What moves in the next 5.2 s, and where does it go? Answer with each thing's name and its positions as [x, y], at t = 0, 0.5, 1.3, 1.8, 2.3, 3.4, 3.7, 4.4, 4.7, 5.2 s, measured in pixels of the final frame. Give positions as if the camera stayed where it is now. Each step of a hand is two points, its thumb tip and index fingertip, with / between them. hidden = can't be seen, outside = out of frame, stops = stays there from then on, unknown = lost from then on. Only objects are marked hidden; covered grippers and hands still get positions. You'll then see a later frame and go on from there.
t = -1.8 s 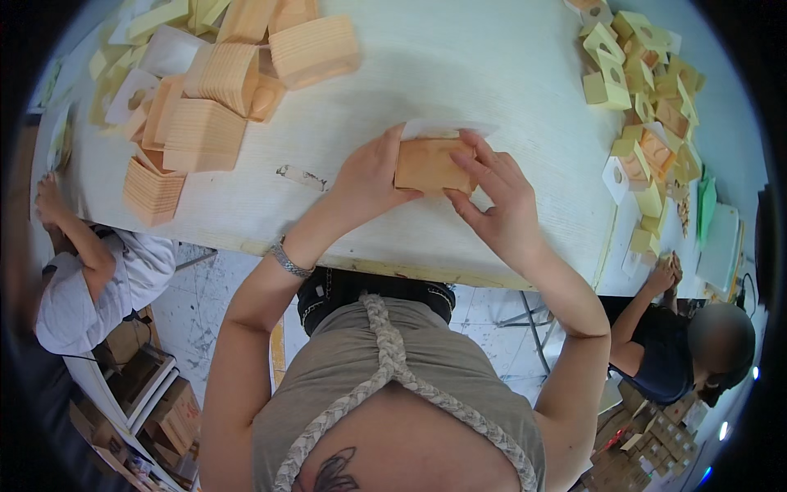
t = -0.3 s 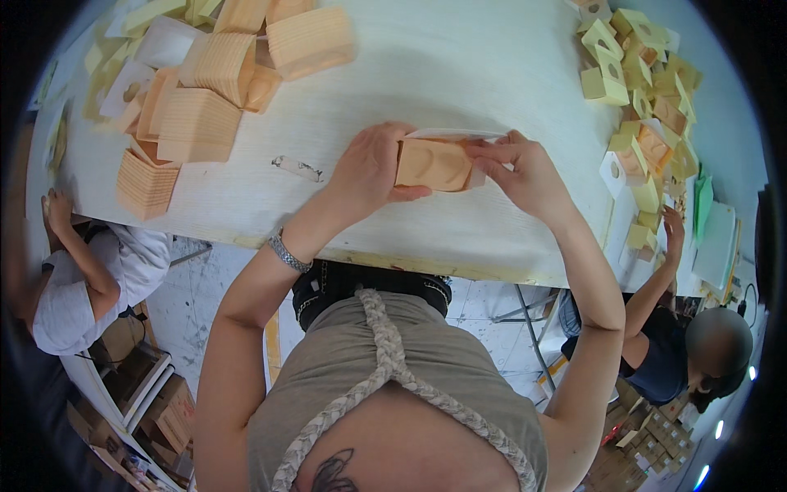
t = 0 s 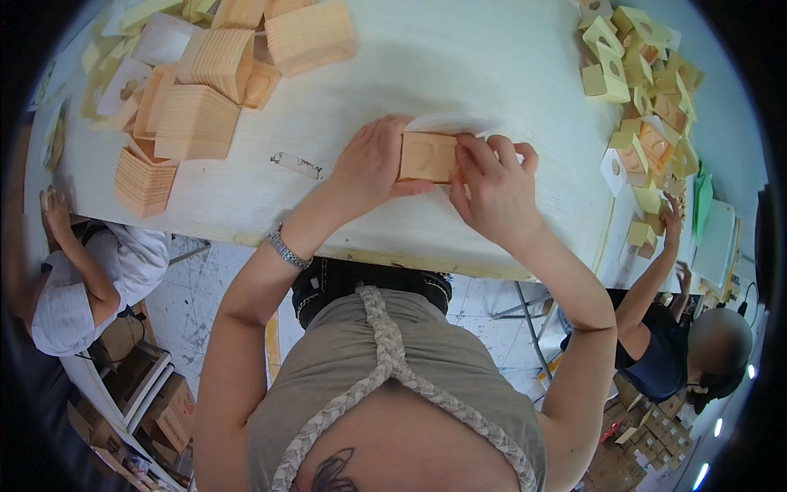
yellow cardboard box: [440, 130] [466, 143] [461, 139] [461, 139] [463, 139] hidden hidden hidden hidden hidden
yellow cardboard box: hidden hidden hidden hidden hidden [150, 13] [282, 50] [364, 215] [381, 147] [378, 115]
orange plastic tray: [259, 85] [259, 85] [259, 85] [259, 85] [259, 85] [259, 85] [262, 83] [268, 79] [496, 97] [506, 73]
stack of orange plastic trays: [218, 60] [218, 60] [218, 60] [218, 60] [218, 60] [218, 60] [221, 59] [229, 57] [264, 43] [264, 43]
left hand: [427, 192]/[409, 122] [417, 186]/[413, 124] [416, 190]/[414, 125] [411, 191]/[416, 129] [410, 191]/[404, 125] [100, 33]/[105, 17] [163, 103]/[155, 95] [345, 232]/[298, 152] [345, 157]/[315, 106] [323, 94]/[310, 60]
right hand: [457, 179]/[461, 156] [433, 198]/[424, 186] [433, 189]/[418, 178] [416, 189]/[414, 174] [429, 200]/[420, 183] [437, 100]/[428, 74] [329, 67]/[327, 15] [292, 92]/[290, 84] [493, 69]/[500, 88] [397, 168]/[423, 69]

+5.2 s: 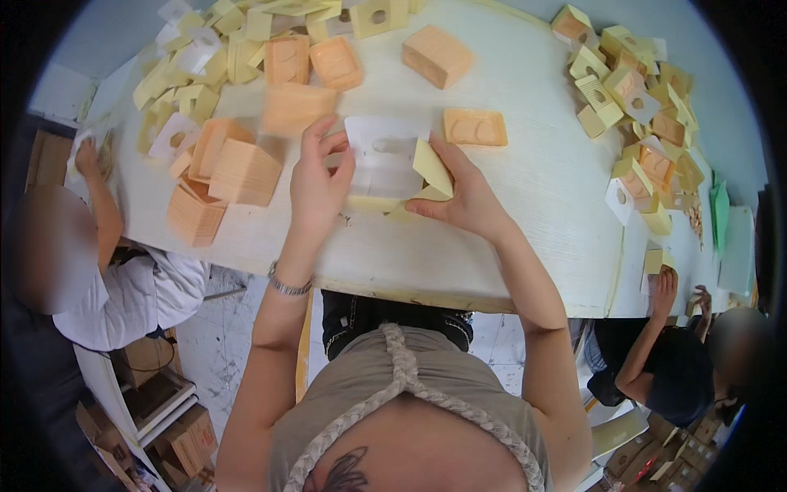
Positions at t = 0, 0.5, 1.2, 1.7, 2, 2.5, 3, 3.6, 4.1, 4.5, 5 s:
yellow cardboard box: [393, 170] [418, 133] [396, 181] [395, 181] [407, 184] [409, 163] [412, 166] [416, 177] [417, 177] [429, 195] [433, 193]
yellow cardboard box: [386, 145] [296, 172] [288, 168] stops
orange plastic tray: [475, 127] [475, 127] [495, 197] [547, 236] [541, 238] [399, 199] [399, 199] [401, 199] [397, 198] [408, 210] [416, 208]
left hand: [348, 153]/[337, 124] [323, 185]/[247, 153] [406, 216]/[341, 155] [392, 218]/[335, 153] [401, 220]/[353, 154] [410, 230]/[369, 145] [410, 235]/[380, 148] [406, 229]/[387, 154] [406, 228]/[378, 150] [408, 233]/[401, 165] [407, 230]/[403, 176]
right hand: [411, 214]/[428, 129] [440, 183]/[450, 116] [509, 165]/[505, 169] [564, 208]/[566, 170] [560, 255]/[540, 220] [421, 218]/[411, 190] [445, 219]/[421, 189] [457, 217]/[437, 196] [422, 230]/[404, 209] [444, 245]/[427, 223] [449, 244]/[435, 221]

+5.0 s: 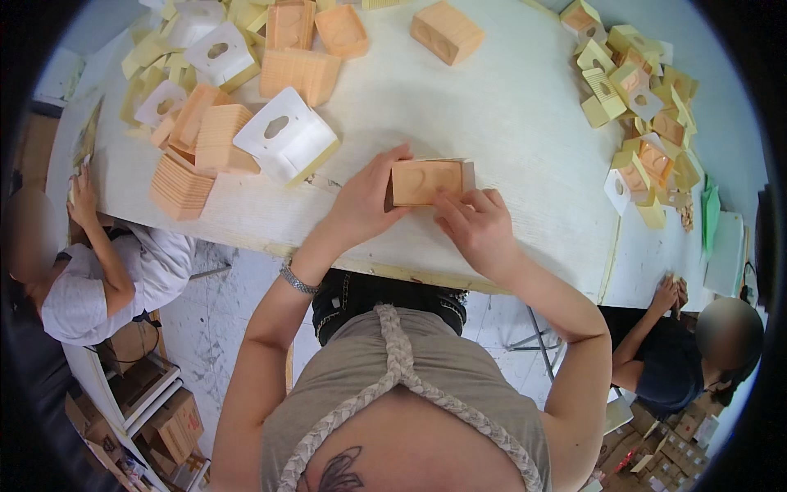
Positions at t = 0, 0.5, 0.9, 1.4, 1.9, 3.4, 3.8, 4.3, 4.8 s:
yellow cardboard box: [437, 170] [442, 173] [675, 67] [675, 67] [675, 67] [675, 67] [675, 67] hidden hidden
yellow cardboard box: [287, 137] [287, 137] [287, 137] [298, 135] [361, 142] [406, 131] [412, 139] [558, 67] [598, 103]
stack of orange plastic trays: [448, 32] [448, 32] [447, 32] [446, 38] [467, 51] [467, 51] [467, 51] [467, 51] [462, 42]
orange plastic tray: hidden hidden hidden [454, 32] [477, 147] [406, 159] [410, 164] [566, 86] hidden
yellow cardboard box: [221, 55] [221, 55] [221, 55] [221, 55] [221, 55] [221, 55] [221, 55] [205, 41] outside
left hand: [408, 207]/[407, 150] [411, 209]/[398, 138] [405, 192]/[384, 129] [286, 132]/[251, 102] [351, 141]/[332, 98] [393, 186]/[383, 118] [395, 185]/[388, 116] [254, 70]/[250, 42] [266, 30]/[270, 23]
right hand: [451, 223]/[438, 199] [440, 198]/[426, 174] [457, 35]/[465, 34] [448, 64]/[464, 62] [484, 168]/[479, 163] [454, 176]/[438, 153] [448, 188]/[435, 166] [560, 124]/[565, 92] [470, 70]/[471, 67]

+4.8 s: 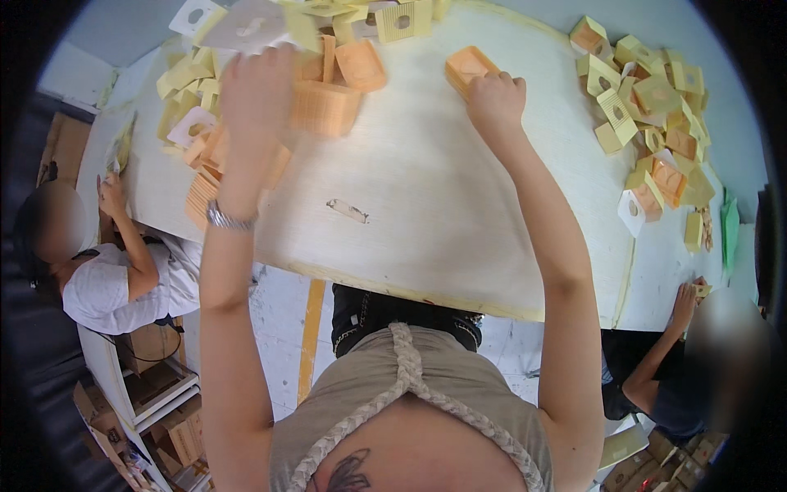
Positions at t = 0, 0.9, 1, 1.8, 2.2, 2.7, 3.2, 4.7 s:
stack of orange plastic trays: [470, 70] [485, 82] stops
yellow cardboard box: [256, 25] [402, 164] [399, 162] [411, 149] [412, 153] [420, 156] [490, 122] hidden
orange plastic tray: hidden [480, 139] [493, 130] [401, 180] [412, 176] [419, 177] [491, 144] hidden
left hand: [286, 68]/[289, 61] [398, 195]/[367, 129] [397, 197]/[367, 132] [415, 207]/[388, 138] [409, 207]/[382, 143] [411, 208]/[388, 145] [340, 118]/[338, 87] [384, 208]/[352, 141]
right hand: [480, 97]/[480, 95] [485, 171]/[483, 137] [487, 170]/[484, 135] [433, 199]/[420, 172] [454, 190]/[439, 174] [456, 207]/[439, 180] [500, 163]/[494, 145] [479, 217]/[451, 186]

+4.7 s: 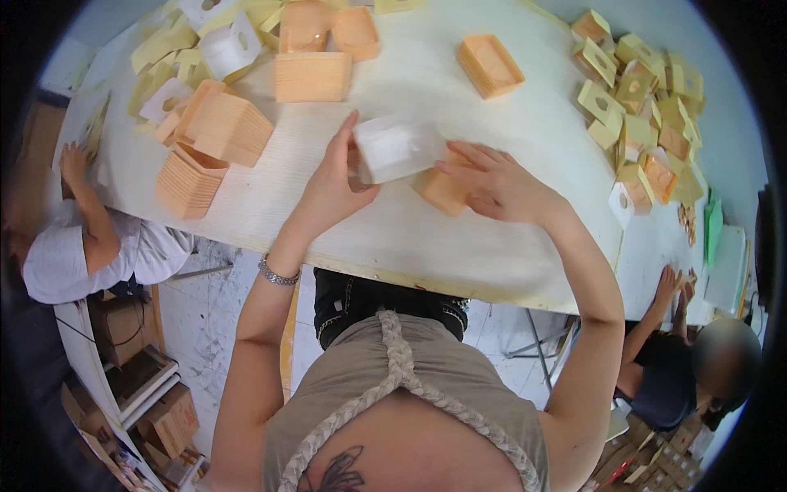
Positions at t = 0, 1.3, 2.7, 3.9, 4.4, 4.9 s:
yellow cardboard box: [396, 148] [403, 180] [426, 169] [439, 168] [416, 162] [426, 171]
orange plastic tray: [448, 184] [458, 199] [425, 197] [418, 184] [415, 184] [421, 188]
left hand: [375, 186]/[343, 114] [417, 240]/[393, 217] [420, 223]/[402, 144] [418, 216]/[392, 148] [417, 215]/[390, 151] [419, 220]/[403, 155]
right hand: [474, 200]/[448, 167] [470, 231]/[469, 186] [463, 225]/[451, 204] [456, 210]/[449, 182] [451, 197]/[442, 174] [455, 198]/[451, 168]

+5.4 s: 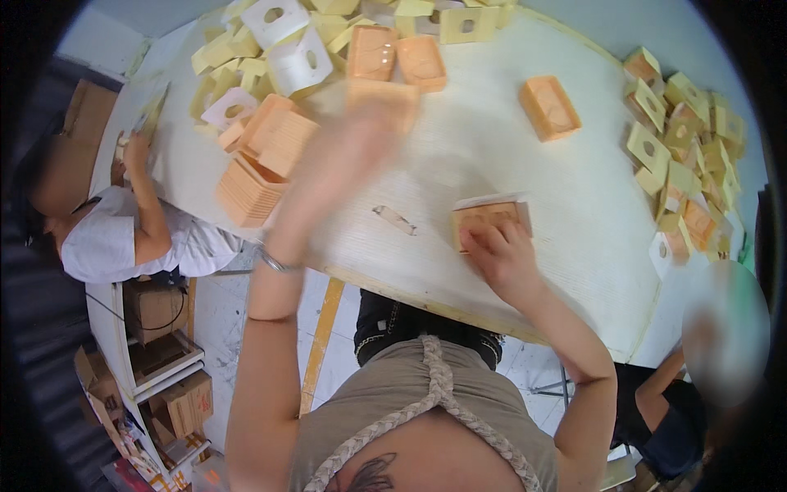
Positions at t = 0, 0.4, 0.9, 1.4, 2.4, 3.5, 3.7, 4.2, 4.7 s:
yellow cardboard box: [299, 61] [254, 21] [514, 181] [514, 181] [460, 167] [468, 173] [466, 173] [477, 182] hidden
orange plastic tray: hidden hidden [558, 87] [534, 207] [467, 183] [471, 189] [471, 190] [469, 185] hidden
left hand: [385, 151]/[389, 115] [296, 55]/[293, 51] [539, 375]/[591, 302] [418, 242]/[427, 149] [458, 216]/[444, 150] [461, 218]/[451, 150] [458, 218]/[448, 149] [440, 209]/[437, 144] outside
right hand: [470, 257]/[461, 235] [568, 135]/[579, 125] [553, 112]/[565, 123] [539, 256]/[556, 225] [505, 207]/[489, 185] [490, 209]/[489, 195] [487, 217]/[486, 203] [453, 227]/[446, 210] [543, 129]/[548, 107]

